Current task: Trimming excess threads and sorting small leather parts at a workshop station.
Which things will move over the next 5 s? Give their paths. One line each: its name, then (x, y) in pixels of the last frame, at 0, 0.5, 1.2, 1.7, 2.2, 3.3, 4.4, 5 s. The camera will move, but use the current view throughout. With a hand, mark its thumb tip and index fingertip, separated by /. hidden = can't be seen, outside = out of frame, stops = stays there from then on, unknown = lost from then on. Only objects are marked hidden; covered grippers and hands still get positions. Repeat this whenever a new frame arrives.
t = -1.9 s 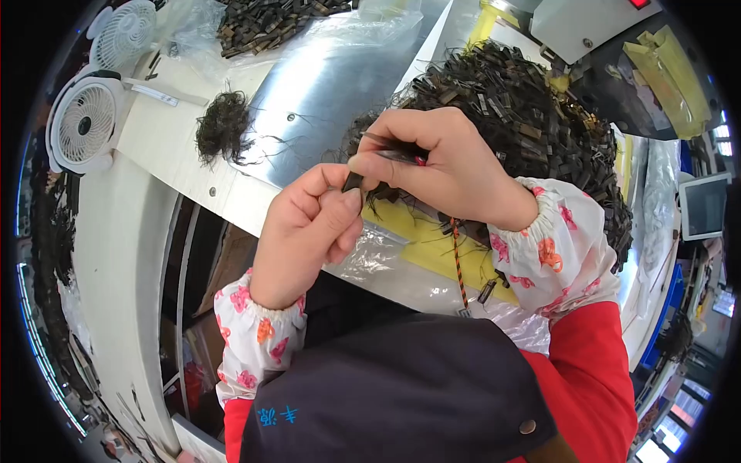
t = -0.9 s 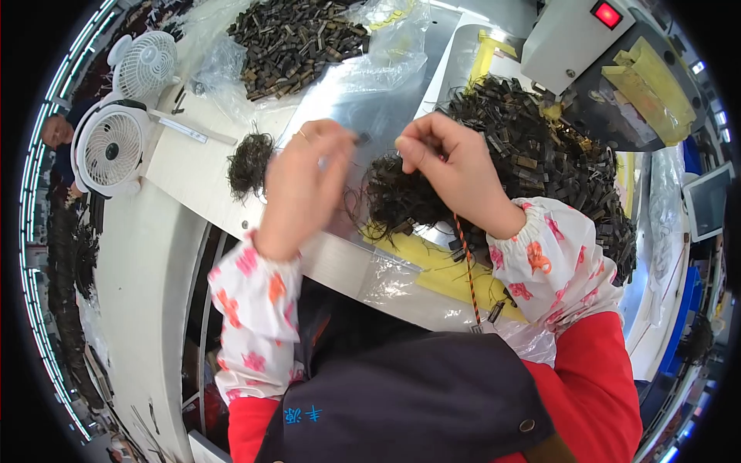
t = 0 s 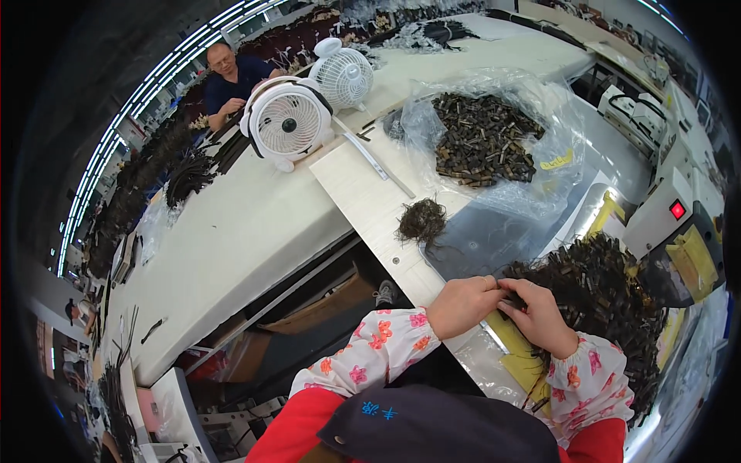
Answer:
metal thread snips: (513, 301) (515, 273) hidden hidden hidden hidden (559, 241) (528, 241)
large heap of untrimmed leather loops: (591, 295) (591, 295) (621, 328) (592, 308) (544, 266) (548, 257) (561, 239) (561, 239)
left hand: (495, 304)/(499, 295) (477, 265)/(482, 260) (546, 352)/(585, 297) (509, 282)/(539, 265) (494, 311)/(500, 264) (406, 230)/(410, 219) (476, 261)/(482, 242) (480, 256)/(478, 251)
right hand: (502, 304)/(504, 283) (519, 281)/(517, 264) (635, 369)/(656, 346) (554, 339)/(585, 314) (547, 279)/(567, 252) (544, 263)/(560, 251) (546, 238)/(559, 229) (511, 239)/(517, 225)

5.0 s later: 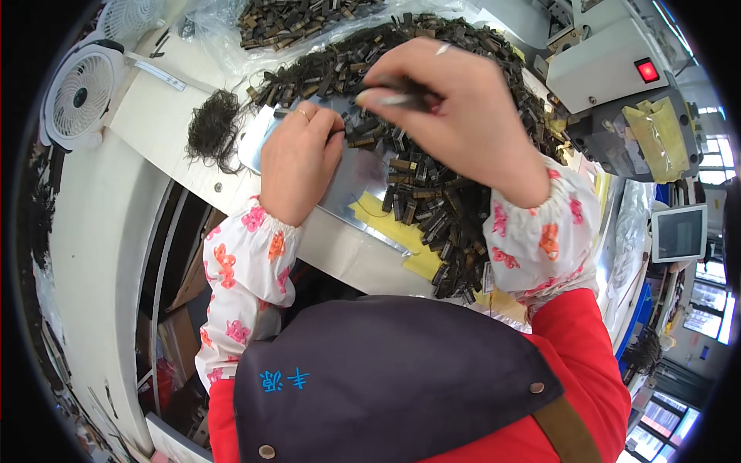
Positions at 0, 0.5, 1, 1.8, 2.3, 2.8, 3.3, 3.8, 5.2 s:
metal thread snips: (408, 96) (371, 136) (366, 173) (338, 128) (332, 135) (373, 122) (332, 107) (382, 81) (374, 91)
small dark leather loop: hidden (328, 162) (302, 138) (316, 133) (322, 140) (338, 152) (314, 111) hidden hidden
left hand: (338, 133)/(332, 126) (318, 165)/(310, 142) (300, 149)/(303, 140) (308, 142)/(311, 137) (314, 147)/(317, 142) (327, 152)/(348, 147) (304, 120)/(325, 113) (311, 85)/(313, 63) (372, 152)/(386, 130)
right hand: (377, 99)/(383, 76) (349, 151)/(356, 145) (371, 172)/(357, 153) (358, 141)/(348, 107) (363, 151)/(353, 117) (347, 145)/(345, 129) (349, 121)/(342, 82) (356, 91)/(367, 71) (361, 94)/(355, 85)

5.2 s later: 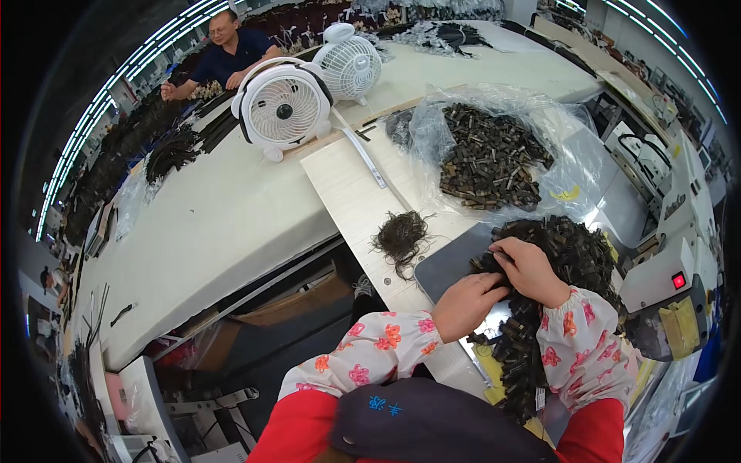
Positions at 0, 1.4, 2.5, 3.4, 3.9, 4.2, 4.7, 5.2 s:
metal thread snips: (506, 257) (493, 280) (498, 269) (496, 268) (514, 264) (530, 266) (524, 260) (510, 278)
small dark leather loop: hidden (459, 273) (487, 268) (487, 267) (489, 276) hidden hidden hidden
left hand: (489, 298)/(504, 286) (448, 274)/(449, 271) (483, 268)/(483, 267) (481, 268)/(487, 272) (484, 278)/(490, 279) (485, 243)/(491, 235) (448, 286)/(457, 279) (449, 280)/(461, 268)
right hand: (498, 256)/(496, 248) (481, 285)/(483, 284) (507, 279)/(510, 260) (501, 280)/(508, 261) (508, 270)/(516, 257) (513, 256)/(516, 257) (513, 256)/(506, 261) (495, 280)/(497, 274)

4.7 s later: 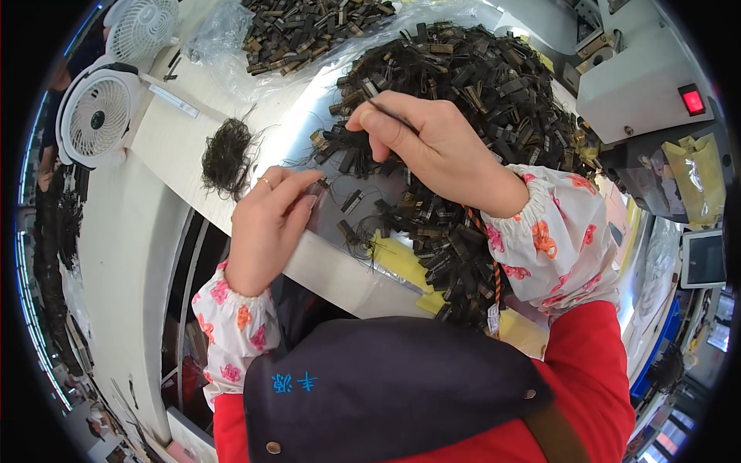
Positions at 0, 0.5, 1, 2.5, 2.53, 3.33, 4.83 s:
metal thread snips: (394, 117) (384, 153) (388, 167) (369, 173) (368, 175) (383, 169) (375, 167)
small dark leather loop: hidden hidden hidden hidden hidden (343, 182) (297, 152)
left hand: (308, 199)/(315, 183) (311, 187)/(317, 165) (318, 169)/(321, 148) (309, 186)/(310, 170) (317, 189)/(317, 172) (310, 187)/(316, 168) (296, 166)/(299, 162)
right hand: (366, 120)/(367, 129) (357, 167)/(362, 154) (373, 181)/(368, 165) (380, 184)/(368, 162) (380, 184)/(367, 162) (359, 191)/(369, 174) (352, 178)/(357, 166)

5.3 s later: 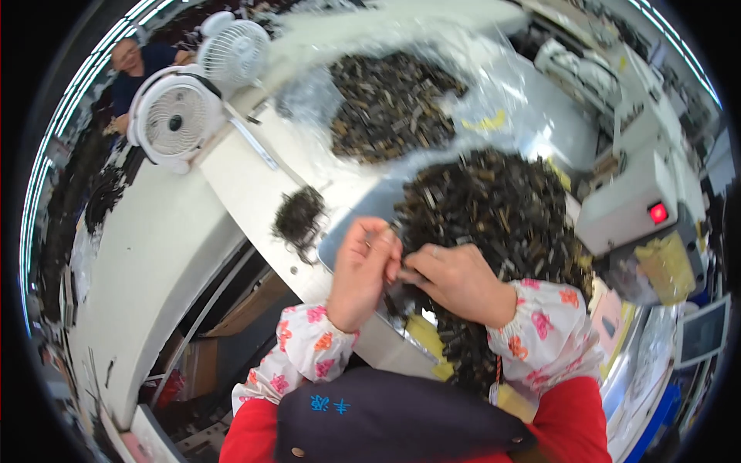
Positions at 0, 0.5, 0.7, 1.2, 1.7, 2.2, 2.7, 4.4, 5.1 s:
metal thread snips: (411, 274) (417, 235) (408, 233) (409, 235) (420, 236) (450, 232) (409, 236) (432, 216) (411, 270)
small dark leather loop: (383, 233) (395, 228) (398, 228) (396, 232) (396, 236) (411, 242) (401, 238) hidden hidden
left hand: (386, 231)/(386, 231) (384, 230)/(386, 231) (392, 232)/(393, 233) (391, 236)/(391, 237) (387, 240)/(390, 241) (404, 250)/(417, 247) (394, 242)/(408, 238) (361, 286)/(363, 264) (389, 263)/(394, 255)
right hand: (412, 277)/(411, 263) (423, 244)/(421, 217) (425, 243)/(419, 219) (438, 247)/(423, 221) (428, 246)/(420, 223) (423, 240)/(434, 220) (421, 249)/(425, 230) (422, 226)/(429, 202) (402, 283)/(398, 254)

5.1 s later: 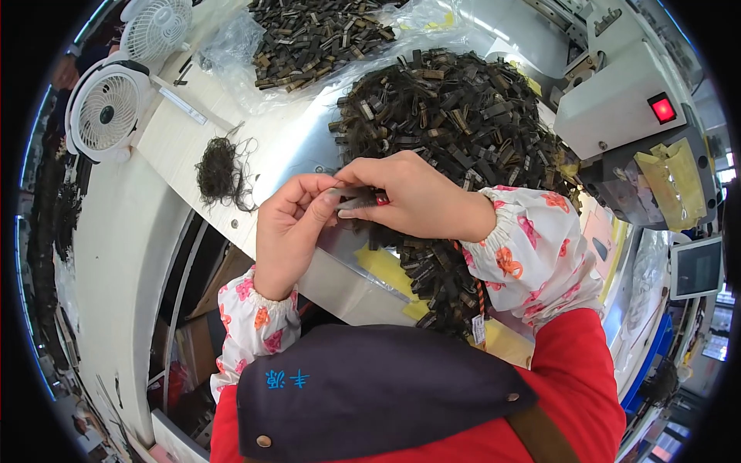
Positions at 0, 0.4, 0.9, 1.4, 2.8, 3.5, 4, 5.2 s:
metal thread snips: (359, 197) (389, 146) (410, 116) (379, 199) (379, 170) (351, 164) (340, 176) (341, 166)
small dark leather loop: hidden hidden (320, 189) hidden (307, 171) (321, 175) (330, 178) (334, 168)
left hand: (331, 193)/(337, 182) (352, 206)/(351, 185) (313, 194)/(300, 152) (359, 220)/(354, 200) (301, 177)/(309, 171) unknown
right hand: (351, 214)/(341, 181) (357, 159)/(364, 153) (376, 126)/(378, 106) (357, 210)/(358, 215) (353, 190)/(357, 152) (367, 180)/(359, 153) (365, 189)/(354, 162) (360, 177)/(353, 154)

